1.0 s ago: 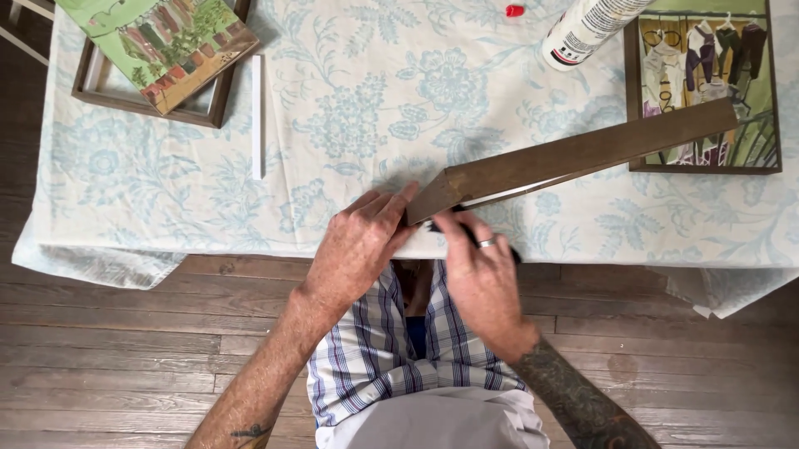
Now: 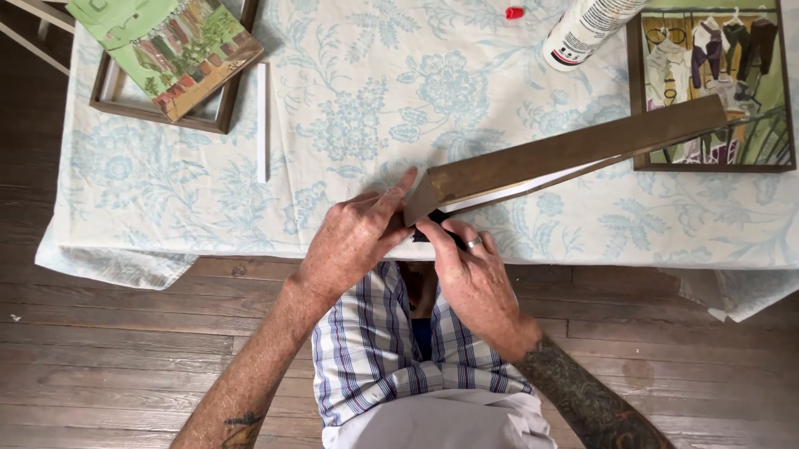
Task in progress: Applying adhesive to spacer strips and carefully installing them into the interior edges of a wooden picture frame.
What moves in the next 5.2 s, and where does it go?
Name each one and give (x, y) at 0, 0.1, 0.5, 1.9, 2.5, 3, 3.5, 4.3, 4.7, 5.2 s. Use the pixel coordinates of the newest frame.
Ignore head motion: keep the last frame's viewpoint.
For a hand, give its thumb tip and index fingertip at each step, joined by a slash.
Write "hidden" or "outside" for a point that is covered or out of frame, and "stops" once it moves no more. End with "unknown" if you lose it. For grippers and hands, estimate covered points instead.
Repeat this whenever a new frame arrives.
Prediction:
empty wooden picture frame with white spacers: (543, 172) (538, 172) (537, 170) (498, 173) (488, 174) (486, 171) (479, 176) (478, 171) (486, 172) (489, 172)
black cloth: (439, 228) (434, 227) (439, 224) (436, 222) (432, 215) (451, 220) (432, 213) (476, 201) (497, 195) (464, 207)
left hand: (406, 231)/(413, 176) (405, 230)/(412, 173) (407, 234)/(410, 169) (409, 233)/(379, 214) (400, 232)/(379, 215) (399, 233)/(371, 215) (399, 233)/(372, 221) (394, 236)/(364, 224) (403, 233)/(374, 222) (405, 232)/(380, 213)
right hand: (444, 249)/(419, 219) (443, 248)/(418, 221) (445, 246)/(421, 214) (442, 228)/(437, 198) (444, 234)/(416, 218) (461, 237)/(439, 223) (431, 234)/(417, 213) (488, 229)/(471, 203) (495, 233)/(483, 201) (464, 242)/(459, 205)

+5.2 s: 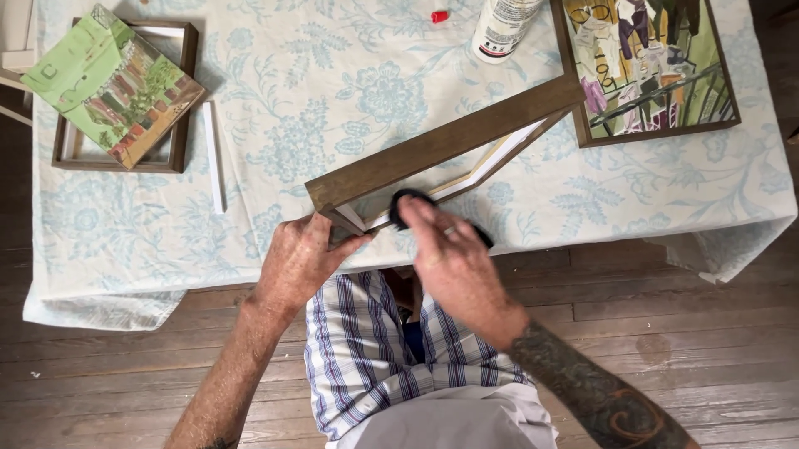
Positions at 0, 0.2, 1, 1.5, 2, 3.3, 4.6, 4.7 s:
empty wooden picture frame with white spacers: (434, 170) (436, 170) (443, 161) (450, 159) (429, 150) (399, 112) (397, 135) (398, 135)
black cloth: (415, 207) (453, 190) (432, 195) (399, 221) (530, 201) (530, 197) (550, 222) (550, 222)
left hand: (362, 239)/(335, 224) (362, 240)/(333, 225) (362, 238)/(344, 204) (368, 240)/(348, 188) (371, 240)/(356, 213) (347, 245)/(335, 205) (346, 247)/(335, 191) (347, 246)/(329, 199)
right hand: (422, 240)/(407, 205) (467, 227)/(456, 181) (438, 237)/(417, 197) (392, 243)/(366, 212) (527, 216)/(525, 202) (510, 212)/(522, 188) unknown

